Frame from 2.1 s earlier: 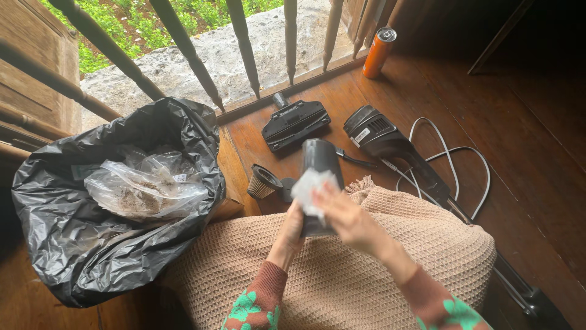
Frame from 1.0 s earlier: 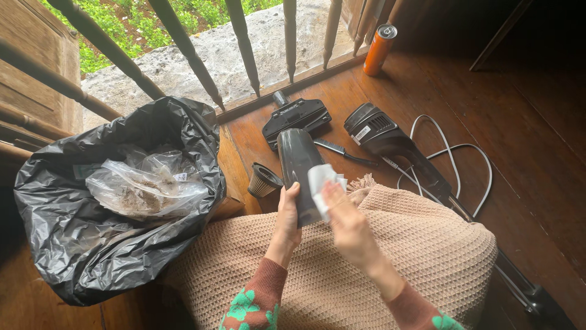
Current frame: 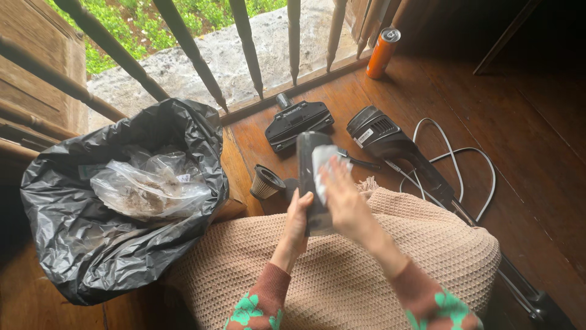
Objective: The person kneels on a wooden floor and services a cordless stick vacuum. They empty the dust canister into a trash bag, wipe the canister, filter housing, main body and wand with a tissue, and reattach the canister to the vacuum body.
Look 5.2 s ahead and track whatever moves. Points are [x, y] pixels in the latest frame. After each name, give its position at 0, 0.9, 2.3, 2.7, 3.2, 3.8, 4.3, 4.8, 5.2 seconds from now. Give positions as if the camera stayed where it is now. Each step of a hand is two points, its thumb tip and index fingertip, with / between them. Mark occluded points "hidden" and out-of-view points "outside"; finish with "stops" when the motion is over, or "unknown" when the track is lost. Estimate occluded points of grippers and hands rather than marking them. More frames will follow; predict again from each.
dark translucent dust canister: [317, 183] [316, 183] [329, 193] [313, 182] [325, 192] [319, 191] [336, 206] [342, 207] [338, 202]
white tissue: [325, 165] [335, 168] [338, 155] [337, 186] [340, 163] [317, 172] [343, 154] [331, 154] [342, 151]
left hand: [309, 193]/[314, 182] [295, 193]/[316, 187] [322, 202]/[319, 178] [297, 190]/[306, 177] [311, 201]/[313, 180] [313, 202]/[308, 178] [331, 221]/[318, 181] [350, 234]/[320, 180] [338, 220]/[316, 177]
right hand: [330, 194]/[323, 169] [341, 179]/[330, 165] [340, 177]/[340, 152] [342, 201]/[337, 177] [342, 179]/[341, 156] [325, 201]/[316, 176] [351, 159]/[348, 149] [336, 156]/[331, 143] [357, 166]/[350, 150]

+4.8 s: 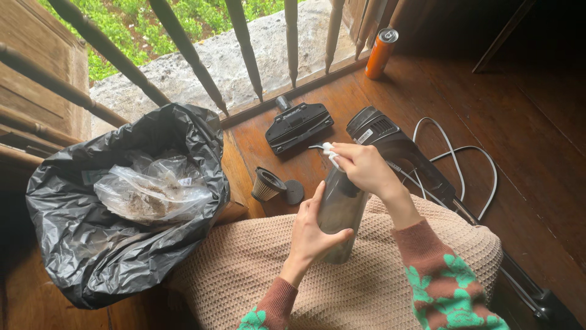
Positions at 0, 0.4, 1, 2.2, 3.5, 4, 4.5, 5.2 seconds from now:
dark translucent dust canister: [342, 207] [339, 203] [337, 212] [304, 191] [333, 210] [305, 195] [313, 203] [303, 192]
white tissue: [331, 155] [341, 151] [368, 166] [327, 183] [344, 162] [338, 208] [332, 204] [341, 226]
left hand: [351, 234]/[320, 181] [339, 220]/[316, 178] [312, 215]/[332, 201] [298, 192]/[294, 179] [321, 219]/[321, 194] [284, 194]/[309, 190] [301, 193]/[322, 194] [284, 207]/[305, 194]
right hand: [335, 156]/[330, 144] [357, 166]/[349, 151] [387, 166]/[367, 153] [336, 200]/[328, 177] [344, 165]/[341, 151] [343, 224]/[336, 204] [347, 218]/[334, 203] [341, 217]/[336, 225]

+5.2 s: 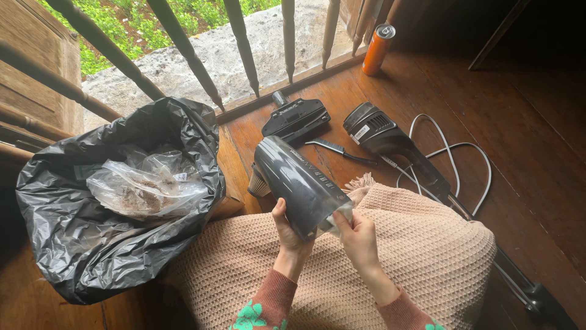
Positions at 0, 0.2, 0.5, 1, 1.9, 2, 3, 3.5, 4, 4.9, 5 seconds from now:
dark translucent dust canister: [299, 186] [306, 188] [310, 203] [303, 186] [299, 190] [300, 191] [332, 164] stops
white tissue: [337, 220] [348, 208] [343, 205] [339, 223] [331, 232] [327, 237] [357, 184] [374, 170] [372, 158] [359, 161] [361, 164]
black vacuum floor nozzle: [296, 121] [296, 121] [296, 121] [296, 121] [296, 121] [296, 121] [296, 121] [296, 121] [296, 121] [286, 120] [283, 129]
left hand: [279, 201]/[301, 188] [285, 196]/[300, 187] [297, 194]/[316, 200] [290, 205]/[310, 190] [279, 199]/[305, 188] [274, 199]/[299, 186] [322, 175]/[313, 163] [312, 181]/[309, 160] [295, 122]/[294, 107] [290, 110]/[288, 105] [281, 122]/[288, 118]
right hand: [336, 211]/[332, 219] [342, 212]/[340, 209] [347, 217]/[346, 198] [336, 215]/[330, 218] [329, 224]/[324, 228] [326, 228]/[321, 230] [360, 182]/[359, 179] [378, 170]/[374, 166] [377, 158]/[373, 155] [366, 163]/[361, 158] [370, 166]/[362, 161]

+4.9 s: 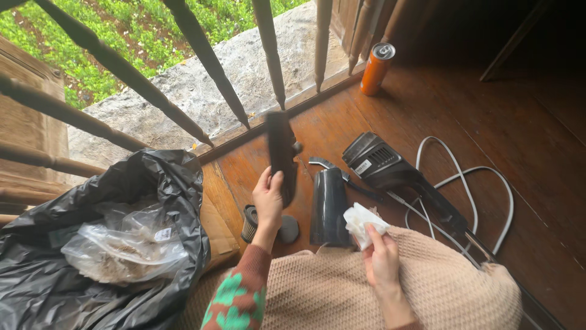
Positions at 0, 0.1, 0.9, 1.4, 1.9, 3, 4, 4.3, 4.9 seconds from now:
white tissue: [363, 224] [365, 230] [344, 267] [355, 290] [347, 292] [353, 277] [353, 277] [369, 283] [384, 300]
black vacuum floor nozzle: [281, 158] [277, 170] [296, 239] [317, 259] [315, 258] [318, 254] [314, 247] [307, 253] [284, 242]
left hand: [279, 170]/[277, 162] [268, 192]/[277, 183] [284, 306]/[285, 281] outside/[304, 306] [297, 308]/[305, 302] [306, 324]/[306, 294] [295, 302]/[302, 289] [284, 325]/[290, 291] [265, 308]/[265, 277]
right hand: [372, 228]/[365, 219] [377, 234]/[367, 224] [363, 297]/[347, 267] [354, 301]/[359, 287] [358, 283]/[358, 287] [359, 282]/[366, 277] [358, 266]/[365, 273] [372, 320]/[369, 301] [430, 286]/[362, 271]

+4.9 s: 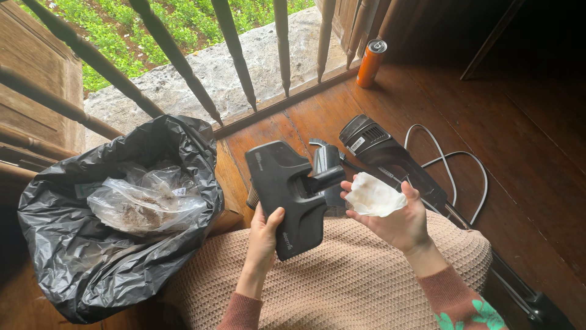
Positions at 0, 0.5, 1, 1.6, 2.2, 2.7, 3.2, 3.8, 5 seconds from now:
white tissue: [374, 196] [314, 217] [322, 191] [312, 229] [313, 219] [311, 166] [299, 172] [322, 175] [312, 166]
black vacuum floor nozzle: [287, 197] [306, 193] [306, 198] [300, 194] [306, 202] [328, 216] [317, 213] [316, 214] [323, 218]
left hand: [280, 208]/[279, 193] [296, 205]/[302, 198] [299, 208]/[302, 198] [285, 206]/[293, 197] [290, 213]/[299, 201] [333, 248]/[320, 206] [322, 240]/[307, 205] [319, 239]/[308, 209] [327, 245]/[314, 211]
right hand: [407, 179]/[357, 179] [301, 273]/[303, 236] [315, 229]/[313, 201] [321, 268]/[301, 243] [316, 260]/[297, 236] [317, 195]/[299, 176] [307, 200]/[288, 179] [324, 198]/[312, 177] [316, 200]/[301, 177]

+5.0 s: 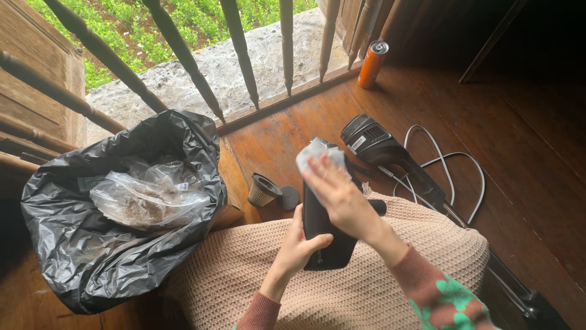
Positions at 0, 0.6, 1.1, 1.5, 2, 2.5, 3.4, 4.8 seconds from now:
white tissue: [318, 159] [305, 229] [310, 205] [325, 201] [348, 218] [346, 224] [346, 213] [316, 198]
black vacuum floor nozzle: [328, 211] [294, 187] [302, 189] [298, 195] [303, 207] [299, 206] [297, 207] [317, 215]
left hand: [331, 237]/[318, 204] [266, 204]/[298, 201] [279, 206]/[307, 205] [293, 214]/[310, 200] [305, 215]/[307, 206] [302, 215]/[304, 208] [301, 214]/[303, 207] [299, 214]/[320, 223]
right hand: [321, 193]/[307, 169] [311, 272]/[290, 248] [308, 246]/[295, 219] [332, 237]/[323, 211] [346, 217]/[348, 210] [342, 218]/[347, 214] [342, 217]/[348, 212] [317, 246]/[316, 202]

